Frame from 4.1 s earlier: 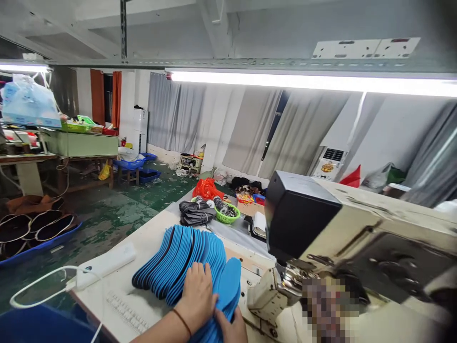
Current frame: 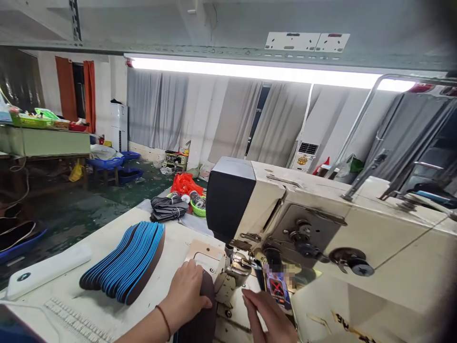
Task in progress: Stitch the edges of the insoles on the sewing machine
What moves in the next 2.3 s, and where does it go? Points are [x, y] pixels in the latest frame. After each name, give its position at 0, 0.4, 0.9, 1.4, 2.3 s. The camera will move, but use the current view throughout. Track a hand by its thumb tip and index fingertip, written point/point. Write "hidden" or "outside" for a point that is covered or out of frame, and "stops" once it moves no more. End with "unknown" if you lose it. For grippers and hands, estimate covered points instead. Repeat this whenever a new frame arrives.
small stack of blue and brown insoles: [199, 313] [206, 308] [218, 301] [214, 286] [213, 289]
left hand: [208, 302]/[204, 279] [203, 301]/[206, 276] [228, 280]/[225, 263] [225, 267]/[225, 254] [220, 261]/[218, 255]

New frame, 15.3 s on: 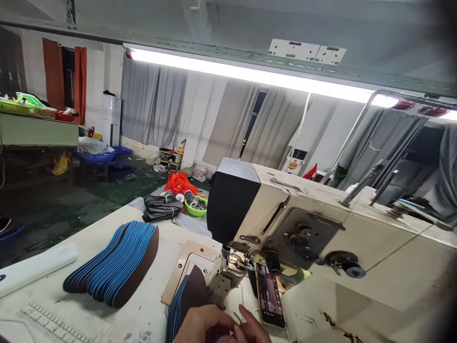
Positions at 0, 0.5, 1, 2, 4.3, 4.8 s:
thin metal hex key: [244, 290] [251, 264] [245, 260] hidden [248, 261] [248, 263]

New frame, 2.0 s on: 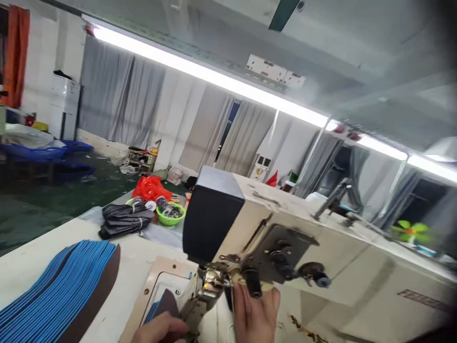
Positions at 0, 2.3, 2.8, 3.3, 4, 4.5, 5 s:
right hand: [237, 289]/[234, 288] [228, 275]/[230, 278] [236, 279]/[230, 277] [229, 280]/[229, 282] [229, 275]/[233, 283] unknown

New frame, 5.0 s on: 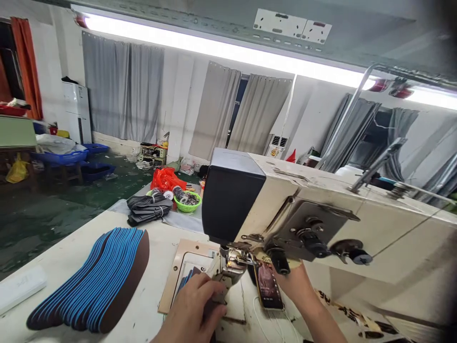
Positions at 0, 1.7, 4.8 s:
small stack of blue and brown insoles: [191, 295] [191, 295] [191, 321]
left hand: [219, 305]/[226, 292] [220, 304]/[226, 265] [193, 281]/[193, 268]
right hand: [274, 256]/[274, 254] [252, 271]/[254, 264] [255, 258]/[252, 252]

